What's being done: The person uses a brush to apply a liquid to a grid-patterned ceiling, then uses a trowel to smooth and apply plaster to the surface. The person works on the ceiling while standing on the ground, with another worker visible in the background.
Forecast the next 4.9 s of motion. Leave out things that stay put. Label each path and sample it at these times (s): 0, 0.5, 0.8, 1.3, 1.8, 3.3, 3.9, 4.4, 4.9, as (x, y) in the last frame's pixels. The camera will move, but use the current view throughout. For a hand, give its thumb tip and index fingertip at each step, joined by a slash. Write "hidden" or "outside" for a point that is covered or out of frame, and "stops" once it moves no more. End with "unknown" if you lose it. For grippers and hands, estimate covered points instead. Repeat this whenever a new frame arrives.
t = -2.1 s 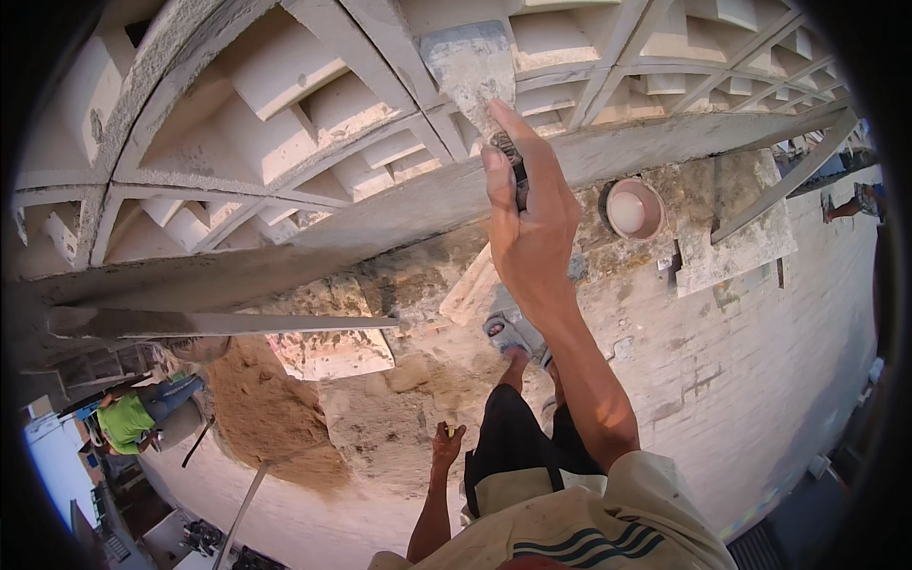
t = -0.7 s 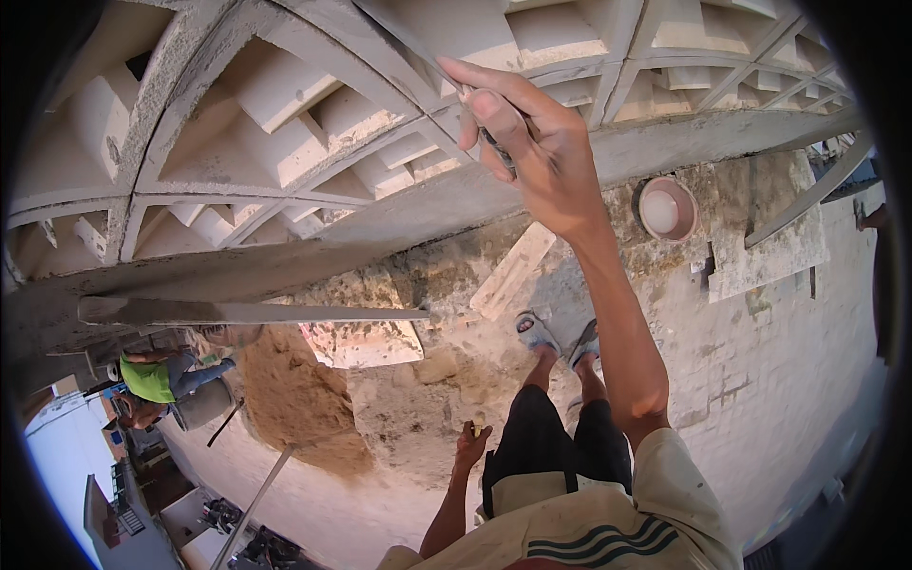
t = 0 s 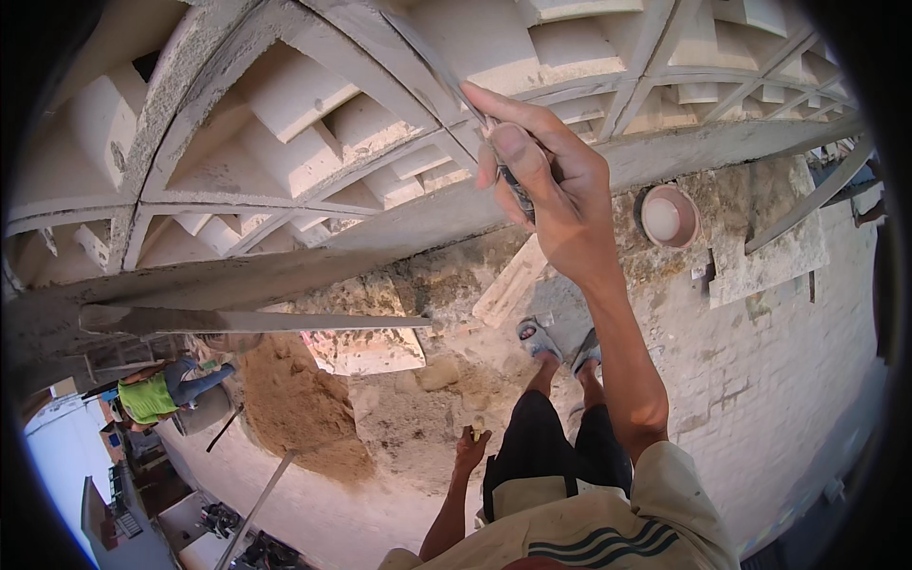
metal putty knife with black handle: (465, 100) (521, 134) (503, 94) (514, 116) (555, 199) (485, 163) (518, 150) (582, 137) (600, 132)
paintbrush with red handle: (476, 435) (478, 429) (471, 427) (466, 420) (471, 422) (522, 429) stops
left hand: (487, 431)/(474, 430) (492, 426)/(477, 421) (485, 421)/(469, 416) (480, 417)/(468, 412) (484, 418)/(471, 412) (535, 431)/(520, 410) stops
right hand: (505, 124)/(467, 85) (531, 188)/(528, 134) (502, 144)/(501, 93) (525, 173)/(516, 122) (543, 235)/(557, 201) (486, 198)/(488, 167) (503, 186)/(520, 158) (566, 166)/(587, 143) (583, 162)/(605, 140)

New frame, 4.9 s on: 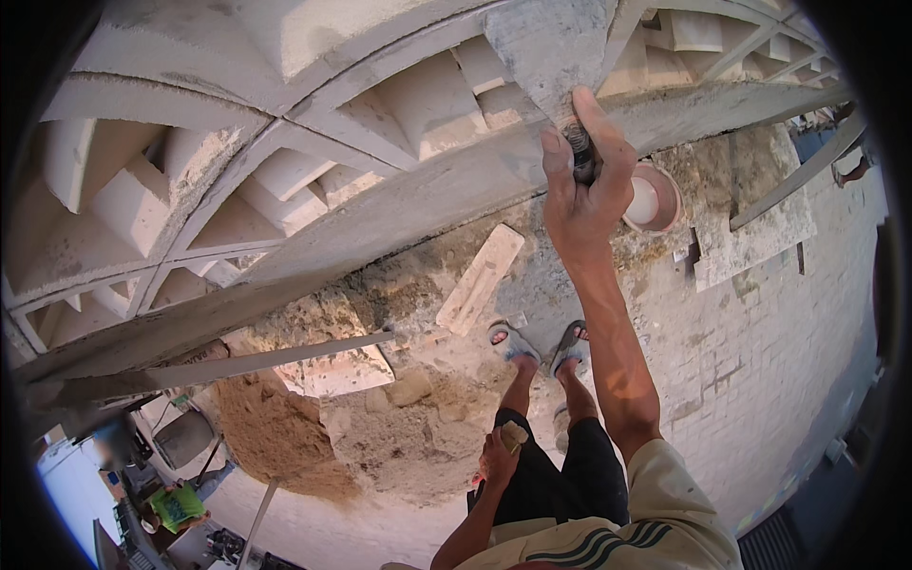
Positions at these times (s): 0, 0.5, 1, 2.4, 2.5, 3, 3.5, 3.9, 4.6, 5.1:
metal putty knife with black handle: (561, 93) (564, 172) (569, 187) (555, 156) (541, 129) (532, 116) (536, 97) (581, 155) (489, 184) (457, 146)
right hand: (540, 141)/(570, 103) (553, 205)/(575, 169) (573, 215)/(581, 173) (595, 184)/(561, 143) (590, 166)/(558, 126) (548, 146)/(555, 115) (548, 114)/(549, 80) (597, 196)/(609, 164) (494, 225)/(487, 198) (466, 196)/(459, 163)

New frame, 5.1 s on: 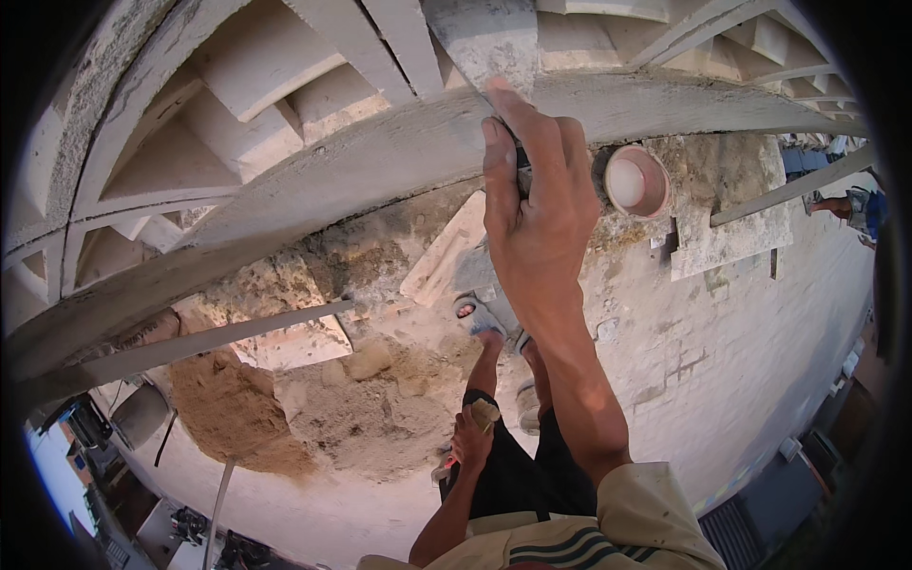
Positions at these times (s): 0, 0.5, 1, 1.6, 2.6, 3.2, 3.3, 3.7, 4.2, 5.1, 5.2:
metal putty knife with black handle: (499, 80) (472, 148) (463, 114) (461, 142) (499, 172) (603, 128) (577, 148) (511, 372) (520, 356) (531, 350) (499, 384)
paintbrush with red handle: (477, 423) (476, 423) (478, 420) (480, 420) (444, 452) (478, 420) (478, 416) (501, 401) (562, 351) (650, 191) (629, 187)
left hand: (491, 424)/(468, 405) (490, 423)/(468, 405) (491, 421)/(468, 403) (491, 422)/(469, 404) (483, 430)/(460, 413) (497, 416)/(468, 398) (486, 406)/(469, 393) (497, 381)/(519, 378) (540, 351)/(543, 344) (538, 344)/(537, 345) (503, 375)/(503, 376)
right hand: (497, 145)/(499, 102) (508, 194)/(486, 137) (505, 170)/(472, 110) (497, 192)/(471, 140) (522, 215)/(517, 167) (591, 169)/(613, 132) (569, 194)/(588, 158) (528, 392)/(539, 372) (575, 401)/(564, 370) (650, 197)/(654, 187) (632, 187)/(636, 179)

